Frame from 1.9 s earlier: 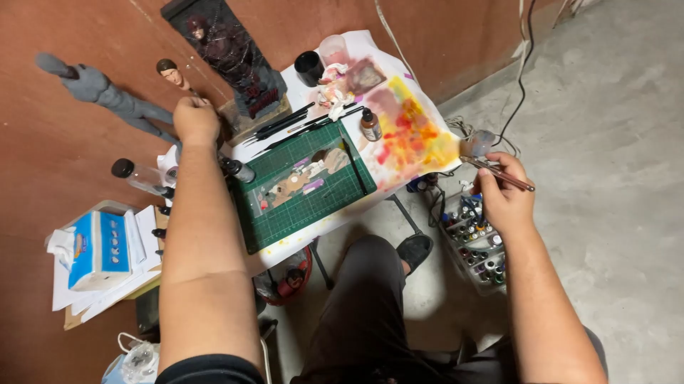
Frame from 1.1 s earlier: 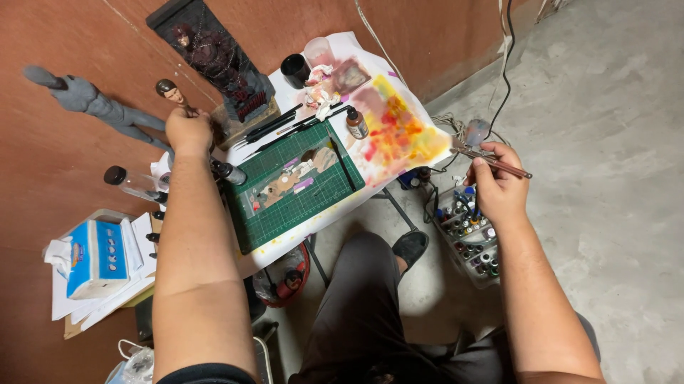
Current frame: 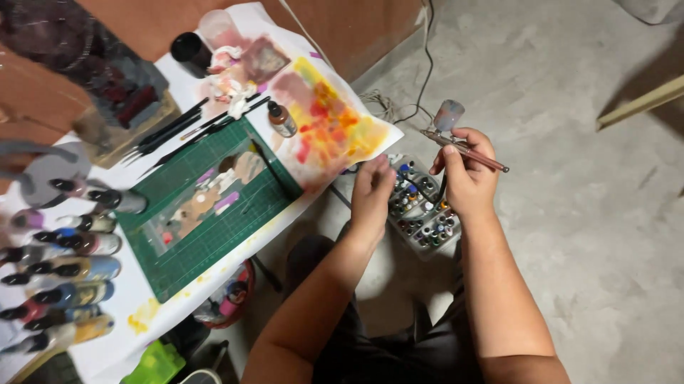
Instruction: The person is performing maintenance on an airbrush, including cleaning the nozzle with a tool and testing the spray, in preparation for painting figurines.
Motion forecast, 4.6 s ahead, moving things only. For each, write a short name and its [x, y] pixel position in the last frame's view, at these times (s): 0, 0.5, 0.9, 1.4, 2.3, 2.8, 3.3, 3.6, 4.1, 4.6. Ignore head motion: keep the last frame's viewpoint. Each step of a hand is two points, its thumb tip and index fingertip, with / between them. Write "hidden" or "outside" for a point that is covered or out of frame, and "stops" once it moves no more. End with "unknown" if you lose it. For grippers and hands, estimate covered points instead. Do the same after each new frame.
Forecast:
airbrush with red handle and paint cup: [462, 148] [440, 150] [413, 147] [414, 146] [421, 148] [424, 146] [426, 147] [425, 148] [413, 148] [415, 148]
left hand: [390, 169]/[380, 157] [387, 143]/[386, 131] [378, 143]/[375, 134] [383, 146]/[373, 136] [382, 146]/[376, 138] [381, 148]/[373, 136] [383, 149]/[375, 138] [381, 148]/[375, 136] [383, 150]/[370, 138] [383, 149]/[369, 136]
right hand: [449, 147]/[454, 131] [429, 149]/[433, 133] [405, 147]/[406, 133] [405, 145]/[406, 135] [413, 147]/[416, 138] [416, 144]/[421, 135] [419, 145]/[423, 136] [417, 147]/[422, 137] [405, 146]/[409, 139] [404, 146]/[409, 139]

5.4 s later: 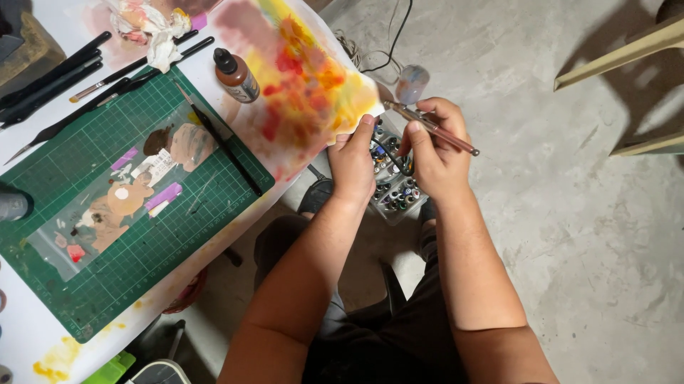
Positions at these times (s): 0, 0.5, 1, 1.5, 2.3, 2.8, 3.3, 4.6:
airbrush with red handle and paint cup: [426, 124] [436, 131] [443, 124] stops
left hand: [370, 117]/[355, 102] [366, 116]/[356, 103] [368, 115]/[360, 99] [368, 116]/[360, 101] [366, 116]/[368, 98] [366, 116]/[374, 100] stops
right hand: [417, 122]/[422, 106] [426, 130]/[431, 112] [431, 121]/[437, 110] [431, 120]/[434, 107] [430, 119]/[432, 108] [435, 119]/[443, 109] stops

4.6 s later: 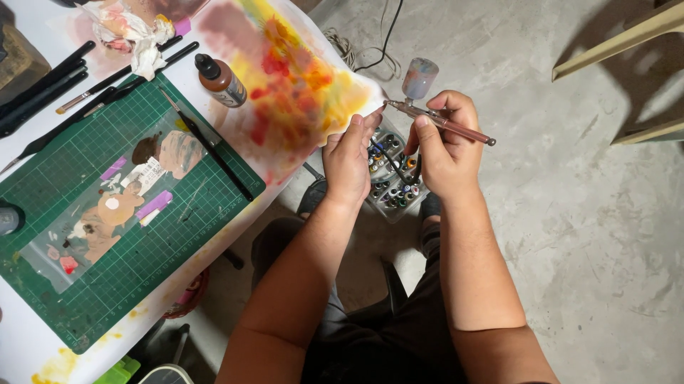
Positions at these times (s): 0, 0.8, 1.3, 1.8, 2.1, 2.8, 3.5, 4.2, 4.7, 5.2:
airbrush with red handle and paint cup: [435, 119] [433, 120] [449, 117] [433, 120] [425, 121] [430, 117] [429, 117] [428, 118] [426, 120] [446, 116]
right hand: [423, 116]/[431, 106] [421, 117]/[429, 105] [436, 115]/[441, 95] [421, 118]/[423, 100] [414, 120]/[417, 103] [417, 115]/[424, 105] [418, 115]/[424, 103] [415, 116]/[423, 104] [411, 119]/[419, 106] [433, 114]/[440, 95]

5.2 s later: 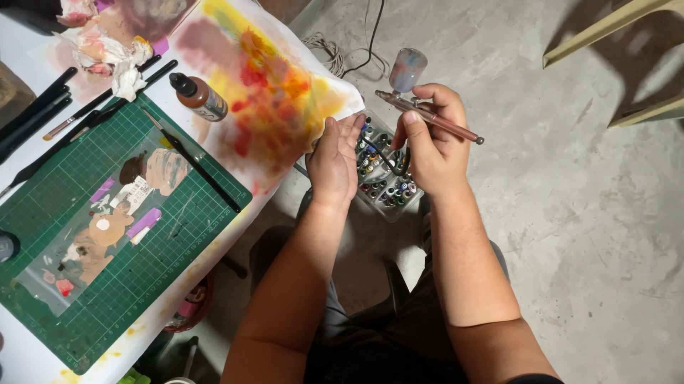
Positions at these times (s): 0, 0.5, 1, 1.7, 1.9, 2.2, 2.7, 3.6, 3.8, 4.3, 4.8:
airbrush with red handle and paint cup: [424, 114] [420, 119] [411, 123] [408, 126] [410, 125] [408, 127] [412, 125] [417, 125] [413, 128] stops
left hand: [328, 116]/[347, 104] [327, 115]/[346, 102] [340, 125]/[341, 110] [331, 119]/[328, 102] [331, 120]/[328, 103] [330, 121]/[331, 105] [333, 119]/[343, 107] stops
right hand: [412, 114]/[417, 94] [404, 119]/[407, 99] [397, 123]/[398, 104] [396, 126]/[401, 113] [396, 125]/[403, 114] [393, 127]/[399, 115] [398, 125]/[405, 112] [403, 125]/[408, 113] [397, 127]/[404, 115] stops

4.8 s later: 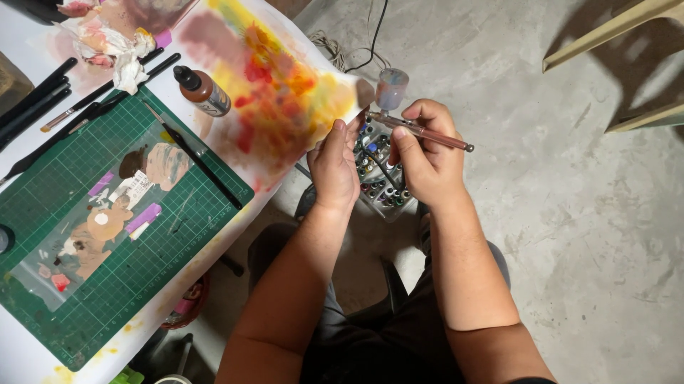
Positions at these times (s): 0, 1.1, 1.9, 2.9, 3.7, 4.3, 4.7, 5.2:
airbrush with red handle and paint cup: [415, 129] [442, 120] [445, 122] [448, 122] [407, 138] stops
left hand: [338, 119]/[348, 107] [339, 124]/[358, 112] [332, 117]/[359, 104] [330, 117]/[362, 107] [332, 129]/[345, 121] stops
right hand: [400, 128]/[405, 116] [429, 118]/[436, 99] [432, 120]/[436, 100] [433, 119]/[439, 99] [392, 135]/[394, 122] stops

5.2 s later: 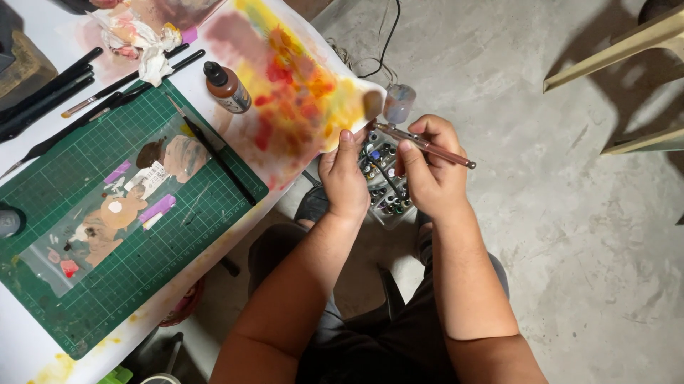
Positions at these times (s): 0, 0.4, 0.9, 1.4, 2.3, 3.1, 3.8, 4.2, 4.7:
airbrush with red handle and paint cup: [419, 143] [420, 151] [443, 155] [444, 154] [440, 153] [438, 151] [419, 150] [410, 151] [407, 152]
right hand: [405, 141]/[410, 131] [404, 149]/[405, 142] [430, 153]/[415, 146] [434, 153]/[420, 147] [427, 150]/[414, 149] [420, 151]/[412, 140] [408, 148]/[411, 132] [402, 147]/[408, 138] [398, 149]/[404, 141]

